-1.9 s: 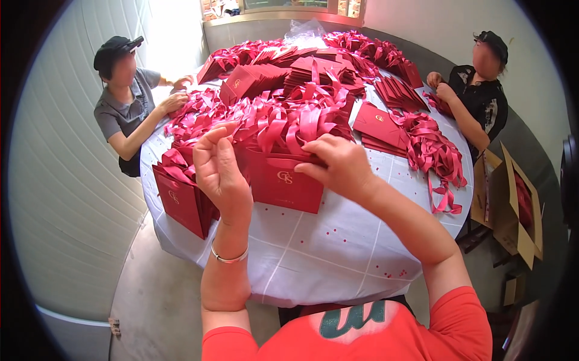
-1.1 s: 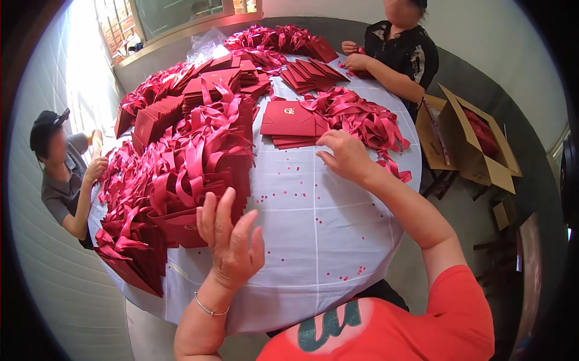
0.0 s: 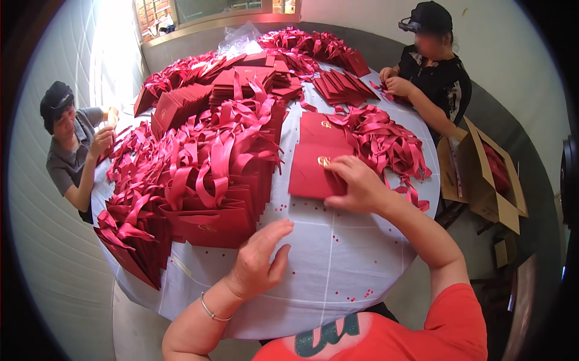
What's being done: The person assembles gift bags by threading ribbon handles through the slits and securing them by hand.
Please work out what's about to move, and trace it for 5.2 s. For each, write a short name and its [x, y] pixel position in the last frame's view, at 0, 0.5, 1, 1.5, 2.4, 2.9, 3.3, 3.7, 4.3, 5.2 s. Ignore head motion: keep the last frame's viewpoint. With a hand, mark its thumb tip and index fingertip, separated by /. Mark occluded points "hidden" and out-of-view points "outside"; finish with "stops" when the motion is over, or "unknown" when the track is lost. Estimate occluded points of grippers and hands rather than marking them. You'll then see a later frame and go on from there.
red paper gift bag with gold logo: [320, 171] [304, 275] [308, 284] [303, 283] [297, 287] [297, 287] [297, 290] [295, 291] [296, 293] [311, 289]
pink satin ribbon: hidden [391, 195] [391, 195] [361, 242] [359, 222] [360, 237] [359, 241] [356, 242] [360, 230] [353, 252]
left hand: [284, 247]/[290, 227] [297, 252]/[301, 243] [296, 260]/[290, 250] [298, 261]/[285, 257] [296, 259]/[302, 261] [296, 258]/[302, 261] [297, 259]/[303, 262] [297, 261]/[301, 262] [295, 262]/[299, 265] [310, 279]/[304, 273]
right hand: [330, 201]/[328, 167] [329, 313]/[308, 288] [380, 204]/[391, 188] [367, 248]/[369, 243] [329, 256]/[325, 247] [316, 264]/[318, 259] [312, 268]/[316, 265] [309, 274]/[319, 271] [306, 270]/[315, 263] [303, 277]/[311, 281]

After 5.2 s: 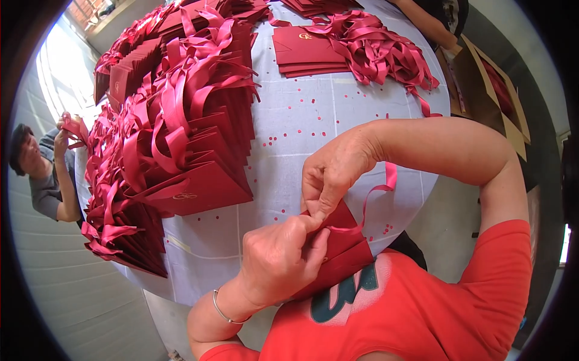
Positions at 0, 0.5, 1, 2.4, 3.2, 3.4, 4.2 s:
red paper gift bag with gold logo: [327, 251] [326, 249] [317, 248] [314, 244] [319, 240] stops
pink satin ribbon: [373, 191] [348, 191] [334, 187] [323, 210] [299, 190] stops
left hand: [323, 230]/[314, 226] [318, 230]/[310, 224] [308, 210]/[299, 204] [285, 206]/[287, 192] [278, 215]/[284, 213] [280, 213]/[287, 211] [284, 219]/[289, 220]
right hand: [314, 228]/[324, 229] [291, 165]/[292, 168] [323, 169]/[324, 163] [310, 200]/[303, 196] [314, 205]/[301, 199] [312, 213]/[303, 209] [306, 223]/[305, 217]

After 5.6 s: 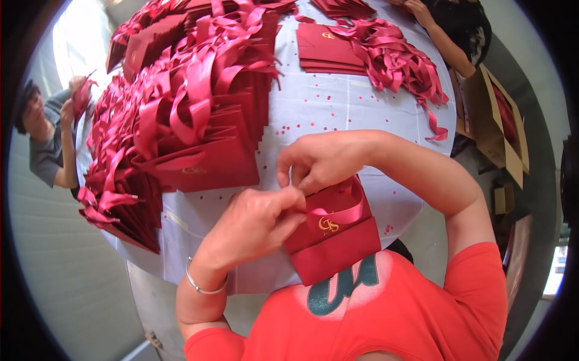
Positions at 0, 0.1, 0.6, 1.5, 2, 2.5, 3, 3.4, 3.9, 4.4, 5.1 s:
red paper gift bag with gold logo: [329, 231] [333, 231] [331, 234] [289, 247] [290, 247] [285, 248] [286, 248] [287, 250] [286, 246] [286, 243] [344, 255]
pink satin ribbon: [346, 215] [341, 218] [337, 228] [316, 213] [313, 226] [311, 225] [321, 219] [314, 230] [317, 220] [315, 220] [361, 202]
left hand: [299, 219]/[296, 209] [295, 226]/[298, 219] [296, 232]/[297, 227] [284, 205]/[293, 195] [283, 238]/[283, 231] [297, 241]/[287, 238] [302, 240]/[301, 223] [289, 234]/[288, 226] [289, 229]/[287, 195] [321, 261]/[298, 218] [284, 269]/[264, 237]
right hand: [300, 195]/[289, 186] [298, 210]/[282, 202] [290, 198]/[282, 177] [353, 234]/[347, 224] [354, 184]/[348, 175] [343, 181]/[329, 168] [344, 179]/[339, 172] [346, 177]/[342, 171] [351, 170]/[345, 162] [356, 166]/[351, 158] [411, 178]/[412, 158]

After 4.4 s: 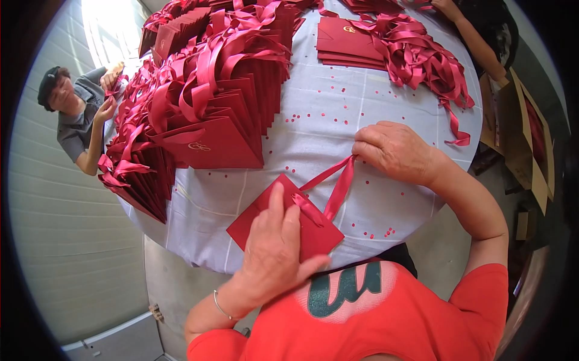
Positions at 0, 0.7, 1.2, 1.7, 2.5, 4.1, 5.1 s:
red paper gift bag with gold logo: [285, 229] [326, 246] [343, 195] [340, 201] [343, 212] [347, 215] [348, 219]
pink satin ribbon: [318, 211] [337, 184] [374, 136] [368, 139] [356, 145] [361, 142] [326, 147]
pink satin ribbon: [455, 127] [453, 120] [452, 114] [440, 121] [422, 136] [402, 191] [397, 163]
left hand: [316, 253]/[297, 203] [269, 250]/[249, 212] [299, 207]/[305, 171] [333, 177]/[334, 163] [346, 173]/[346, 163] [358, 184]/[352, 174] [360, 188]/[354, 178]
right hand: [366, 160]/[361, 151] [392, 162]/[385, 134] [451, 140]/[452, 132] [409, 146]/[411, 138] [378, 174]/[376, 162] [374, 161]/[375, 163] [356, 110]/[360, 113]

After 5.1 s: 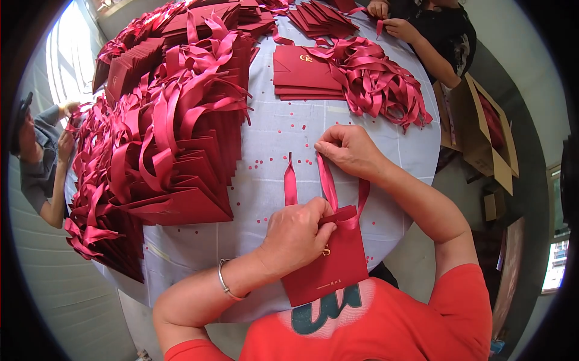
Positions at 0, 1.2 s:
pink satin ribbon: [363, 194] [379, 257]
right hand: [317, 146]/[321, 147] [396, 288]/[383, 276]

